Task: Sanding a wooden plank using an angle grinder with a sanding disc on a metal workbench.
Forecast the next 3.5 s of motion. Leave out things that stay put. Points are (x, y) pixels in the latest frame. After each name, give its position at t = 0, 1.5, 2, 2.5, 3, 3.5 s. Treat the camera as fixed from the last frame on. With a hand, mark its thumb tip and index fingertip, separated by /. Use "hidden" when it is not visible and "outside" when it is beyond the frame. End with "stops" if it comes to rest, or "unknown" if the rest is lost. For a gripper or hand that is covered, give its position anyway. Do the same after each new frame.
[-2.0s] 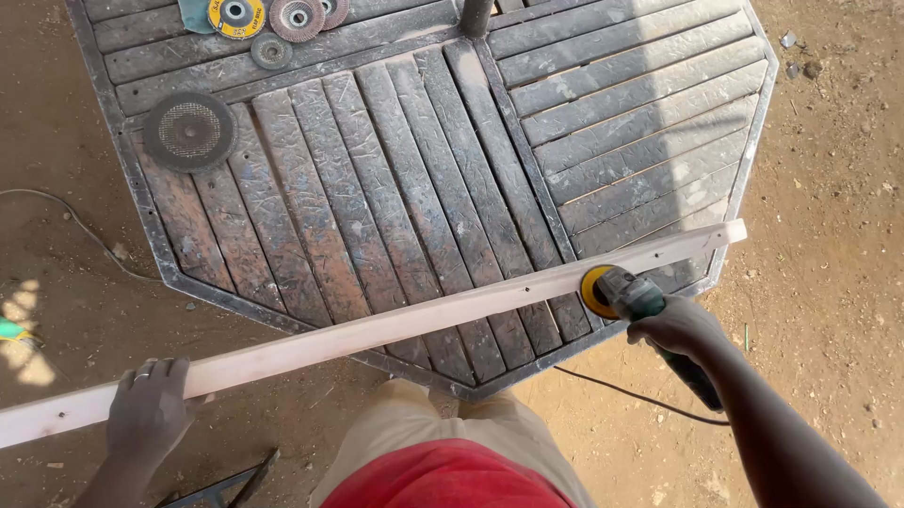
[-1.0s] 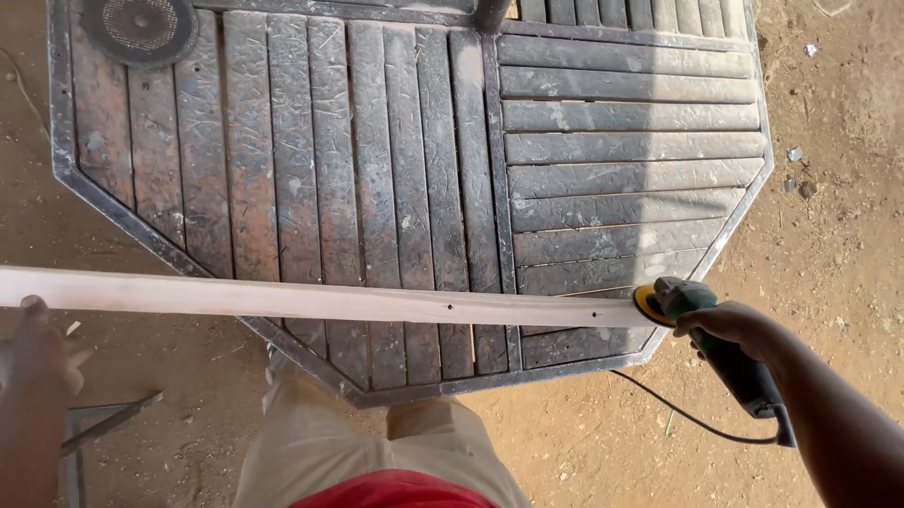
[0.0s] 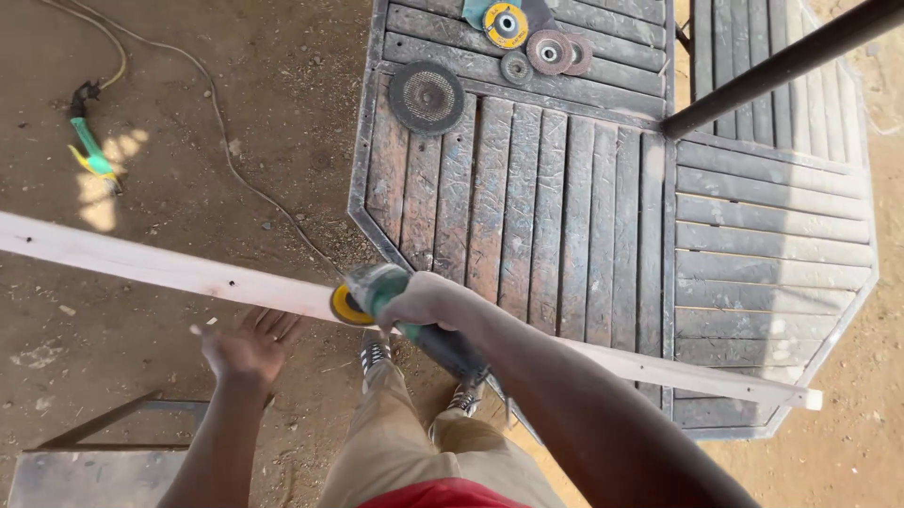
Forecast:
long pale wooden plank: (322, 302) hidden hidden (450, 316) (480, 294) (374, 281)
green angle grinder with yellow disc: (407, 313) outside (891, 423) (858, 396) (673, 325) (396, 261)
right hand: (383, 333)/(400, 318) (890, 466)/outside (858, 409)/(867, 414) (825, 390)/(829, 393) (639, 334)/(643, 326) (368, 273)/(382, 260)

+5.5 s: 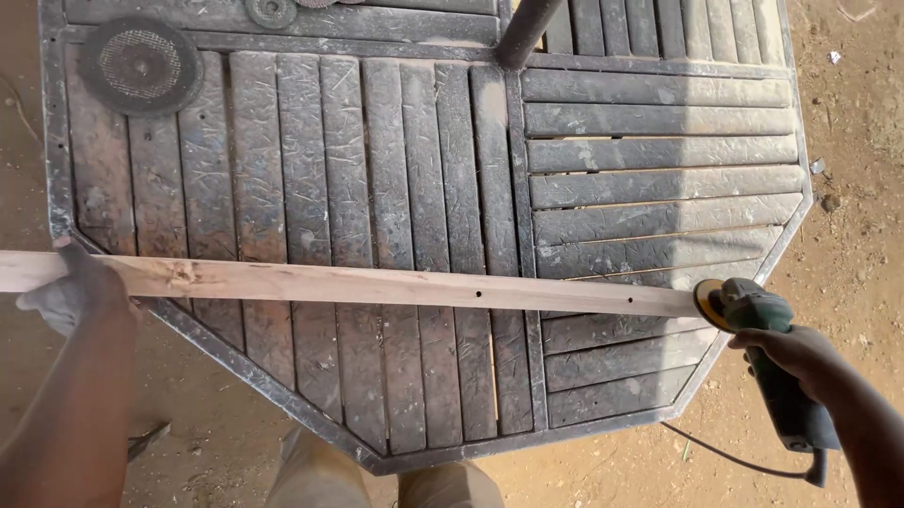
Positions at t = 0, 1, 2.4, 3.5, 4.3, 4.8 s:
long pale wooden plank: (268, 282) (144, 283) (344, 288) (296, 253) (304, 245) (304, 245)
green angle grinder with yellow disc: (771, 356) (194, 246) (839, 374) (684, 315) (136, 204) (317, 224)
left hand: (61, 248)/(38, 299) (35, 419)/(74, 406) (273, 264)/(252, 245) (177, 287)/(132, 255) (88, 406)/(76, 383) (130, 321)/(98, 293)
right hand: (734, 348)/(747, 352) (142, 262)/(189, 246) (796, 363)/(808, 365) (645, 310)/(655, 310) (84, 225)/(119, 215) (273, 238)/(298, 235)

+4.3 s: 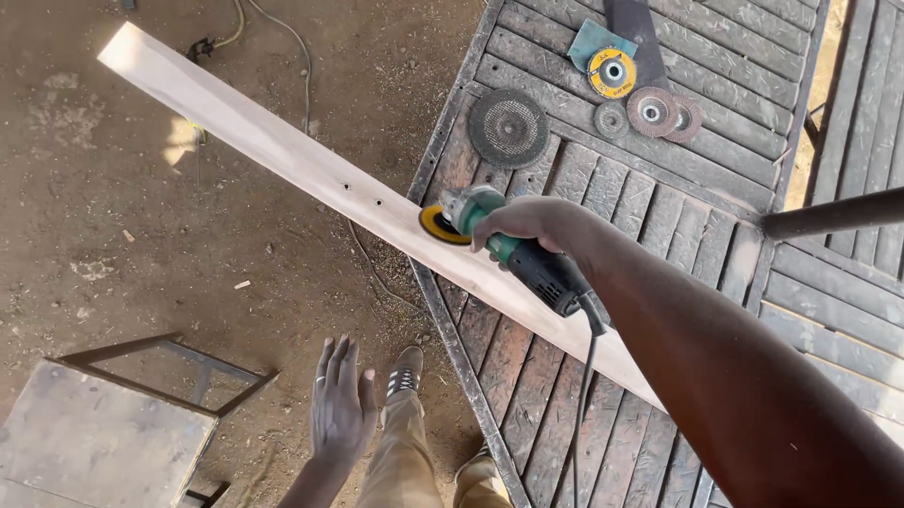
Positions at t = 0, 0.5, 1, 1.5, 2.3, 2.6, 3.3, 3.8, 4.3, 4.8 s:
long pale wooden plank: (487, 282) (487, 282) (497, 306) (458, 298) (459, 278) (443, 256) (466, 271) (466, 271) (462, 288) (453, 279)
green angle grinder with yellow disc: (511, 247) (619, 315) outside outside outside outside (518, 262) (709, 381) outside outside
left hand: (366, 370)/(351, 343) (439, 323)/(419, 288) (594, 372)/(578, 297) (528, 354)/(539, 292) (583, 331)/(591, 295) (487, 314)/(486, 272) (351, 336)/(317, 298) (525, 348)/(515, 300) (610, 375)/(615, 319) (609, 378)/(616, 318)
right hand: (474, 248)/(484, 245) (586, 313)/(589, 313) (862, 502)/(863, 499) outside outside (825, 494)/(830, 492) (483, 261)/(495, 246) (685, 381)/(692, 374) outside outside

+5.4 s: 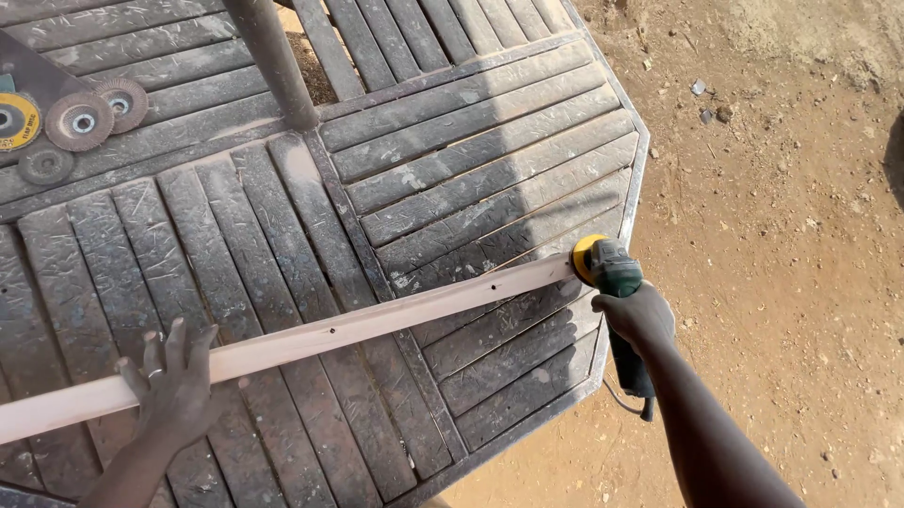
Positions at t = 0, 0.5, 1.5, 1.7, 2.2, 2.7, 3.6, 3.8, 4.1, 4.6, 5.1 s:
long pale wooden plank: (219, 364) (218, 358) (221, 358) (215, 359) (174, 393) (380, 397) (317, 412) (249, 419) (176, 431) (175, 431) (169, 442)
green angle grinder with yellow disc: (621, 310) (541, 338) (557, 353) (465, 384) (545, 393) (608, 400) (349, 373) (236, 404) outside outside (113, 478)
left hand: (246, 382)/(213, 327) (241, 378)/(210, 328) (237, 379)/(207, 332) (238, 382)/(206, 331) (270, 393)/(265, 365) (420, 424)/(424, 389) outside outside outside outside outside
right hand: (596, 307)/(614, 310) (515, 334)/(530, 334) (534, 352)/(546, 354) (450, 398)/(463, 368) unknown

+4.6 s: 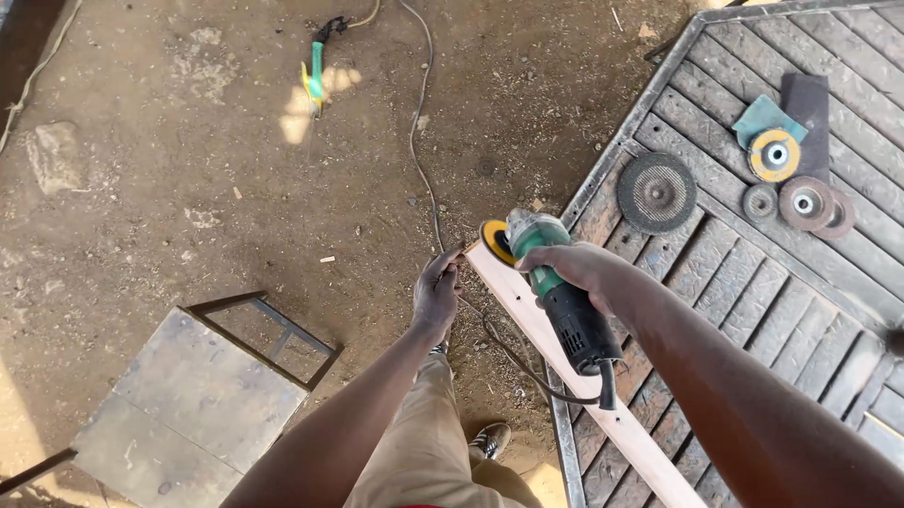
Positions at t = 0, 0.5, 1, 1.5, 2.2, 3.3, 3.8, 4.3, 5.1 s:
long pale wooden plank: (614, 418) (629, 436) outside outside (737, 488) (683, 426) outside outside (777, 507)
green angle grinder with yellow disc: (555, 289) (696, 495) outside outside outside (616, 301) outside outside outside
left hand: (451, 271)/(463, 247) (458, 266)/(469, 256) (486, 247)/(481, 233) (519, 227)/(495, 212) (493, 236)/(477, 225) (468, 241)/(463, 233) (508, 235)/(492, 231) (486, 217)/(437, 222) (490, 249)/(481, 251)
right hand: (520, 268)/(533, 274) (662, 462)/(672, 471) outside outside (736, 481)/(745, 497) (580, 279)/(596, 291) outside outside outside

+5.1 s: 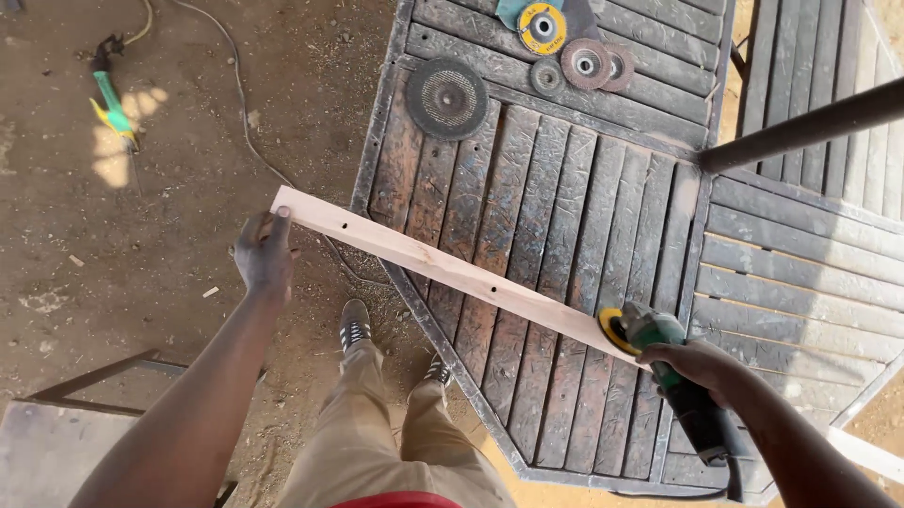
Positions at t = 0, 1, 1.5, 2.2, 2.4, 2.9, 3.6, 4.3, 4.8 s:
long pale wooden plank: (600, 334) (525, 311) (525, 311) (643, 346) (640, 339) (673, 329) (625, 307) (464, 259) (464, 259)
green angle grinder with yellow disc: (672, 375) (333, 182) (552, 296) (788, 450) (773, 450) (775, 439) (660, 324) (345, 158) (516, 232)
left hand: (287, 206)/(285, 213) (237, 304)/(241, 290) (285, 232)/(278, 228) (309, 207)/(284, 181) (326, 164)/(285, 161) (328, 172)/(268, 181) (302, 203)/(288, 201) (253, 287)/(246, 277) (259, 259)/(253, 254)
right hand: (635, 361)/(652, 367) (289, 190)/(322, 182) (505, 285)/(531, 286) (752, 441)/(772, 455) (743, 432)/(757, 443) (746, 419)/(754, 424) (622, 315)/(640, 319) (302, 168)/(336, 156) (466, 233)/(493, 236)

